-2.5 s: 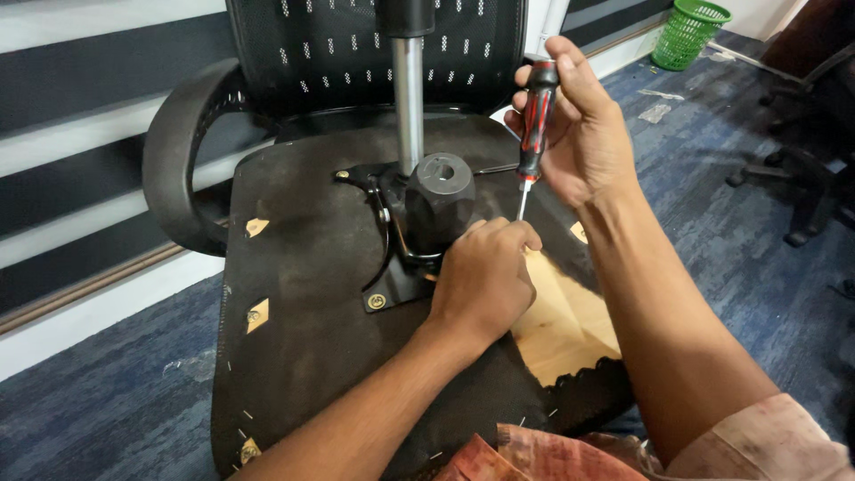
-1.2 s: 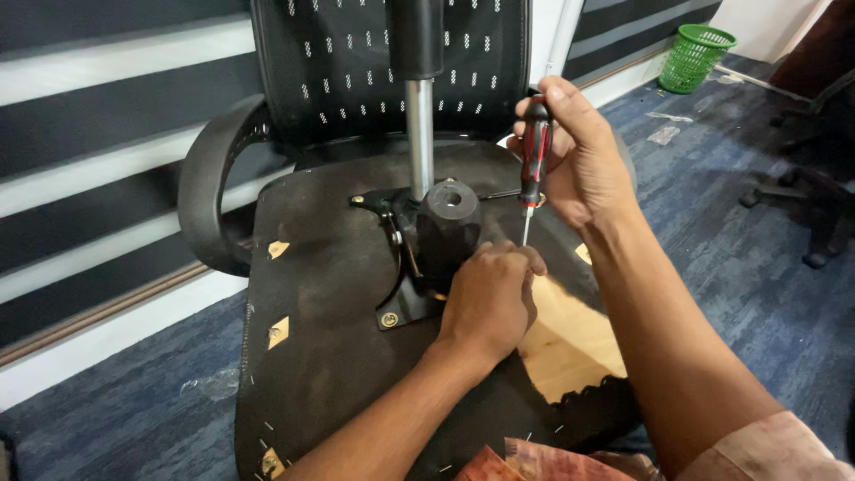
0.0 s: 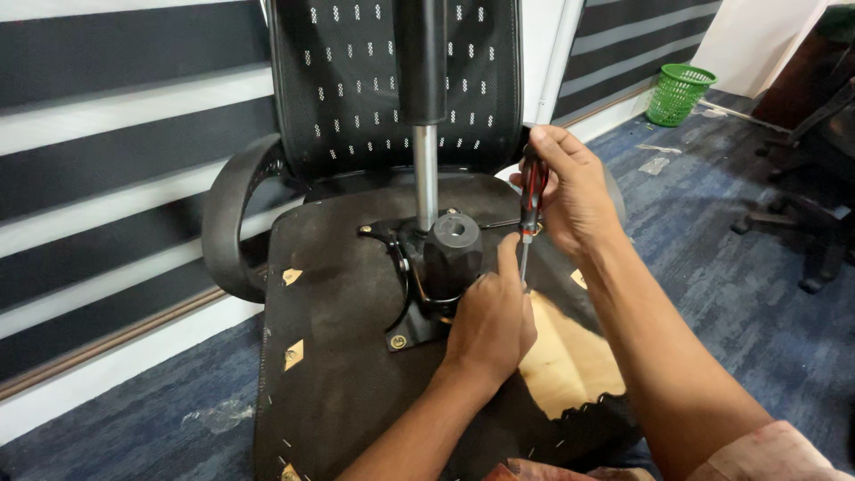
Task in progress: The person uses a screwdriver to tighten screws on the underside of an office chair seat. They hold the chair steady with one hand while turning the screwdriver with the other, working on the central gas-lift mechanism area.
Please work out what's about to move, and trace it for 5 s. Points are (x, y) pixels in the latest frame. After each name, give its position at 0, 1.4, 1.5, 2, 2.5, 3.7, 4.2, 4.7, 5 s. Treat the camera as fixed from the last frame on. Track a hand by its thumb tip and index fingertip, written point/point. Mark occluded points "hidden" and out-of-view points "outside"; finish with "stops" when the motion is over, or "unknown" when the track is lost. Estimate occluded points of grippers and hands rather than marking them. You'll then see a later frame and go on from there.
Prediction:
left hand: (524, 291)/(509, 233) (523, 308)/(506, 225) stops
right hand: (541, 128)/(528, 131) (563, 131)/(546, 133) (562, 129)/(549, 134) (556, 124)/(547, 130) (554, 133)/(540, 133) (565, 126)/(549, 130) (556, 127)/(538, 132) stops

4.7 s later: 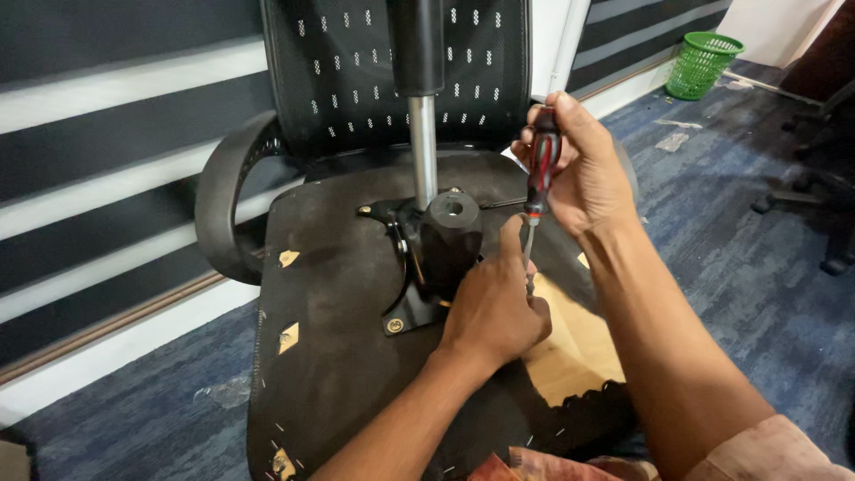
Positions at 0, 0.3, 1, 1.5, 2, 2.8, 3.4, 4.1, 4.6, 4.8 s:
left hand: (528, 296)/(514, 218) (528, 296)/(512, 217) (526, 289)/(511, 216) (522, 289)/(510, 219) (526, 289)/(510, 219) (516, 286)/(510, 221) (513, 283)/(501, 224) (514, 286)/(503, 228) (514, 288)/(504, 224) (515, 285)/(505, 233)
right hand: (566, 97)/(549, 100) (567, 102)/(552, 104) (562, 99)/(551, 100) (556, 104)/(544, 96) (546, 106)/(534, 105) (562, 97)/(552, 96) (565, 100)/(549, 105) (570, 100)/(556, 104) (576, 95)/(560, 106) (569, 100)/(561, 101)

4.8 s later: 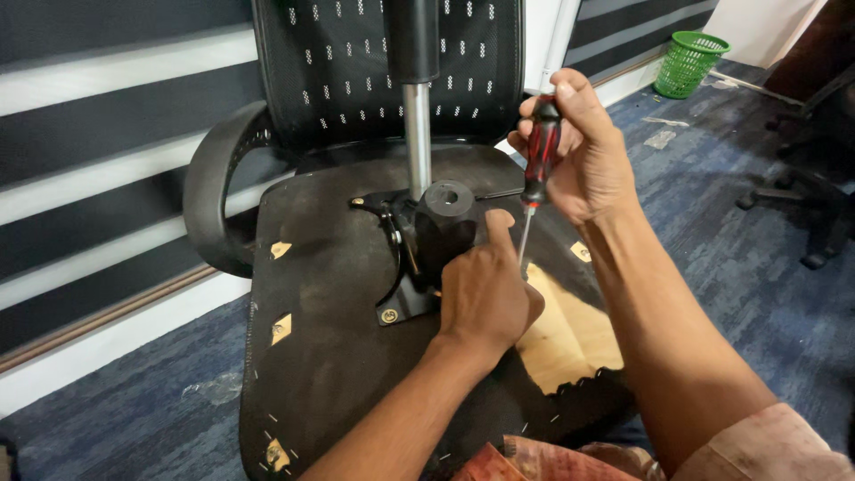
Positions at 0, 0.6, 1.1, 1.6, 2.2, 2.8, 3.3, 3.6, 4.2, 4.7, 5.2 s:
left hand: (512, 274)/(501, 222) (512, 274)/(499, 215) (516, 273)/(500, 210) (523, 273)/(498, 209) (518, 277)/(496, 215) (522, 271)/(498, 221) (518, 272)/(506, 222) (520, 272)/(513, 226) (525, 271)/(512, 244) (524, 274)/(513, 244) (527, 270)/(511, 255)
right hand: (567, 87)/(559, 88) (563, 87)/(547, 88) (572, 86)/(551, 87) (585, 83)/(560, 87) (566, 81)/(551, 86) (569, 82)/(549, 77) (555, 92)/(550, 89) (538, 93)/(551, 89) (560, 87)/(554, 93) (557, 90)/(560, 90) (528, 99)/(546, 88)

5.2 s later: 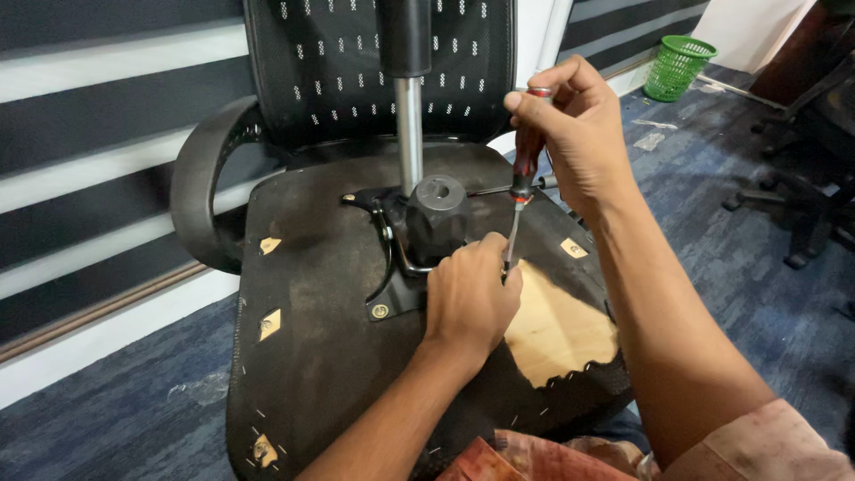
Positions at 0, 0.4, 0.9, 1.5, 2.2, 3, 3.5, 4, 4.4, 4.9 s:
left hand: (517, 268)/(501, 254) (515, 273)/(503, 226) (513, 270)/(494, 224) (515, 270)/(496, 224) (512, 271)/(494, 229) (514, 271)/(500, 231) (513, 269)/(503, 237) (516, 270)/(508, 244) (513, 275)/(513, 237) (514, 270)/(509, 247)
right hand: (517, 97)/(535, 86) (514, 96)/(537, 89) (534, 87)/(541, 91) (521, 101)/(525, 92) (544, 95)/(542, 93) (536, 95)/(531, 94) (538, 97)/(540, 92) (528, 97)/(538, 92) (530, 94)/(542, 90) (538, 92)/(532, 96)

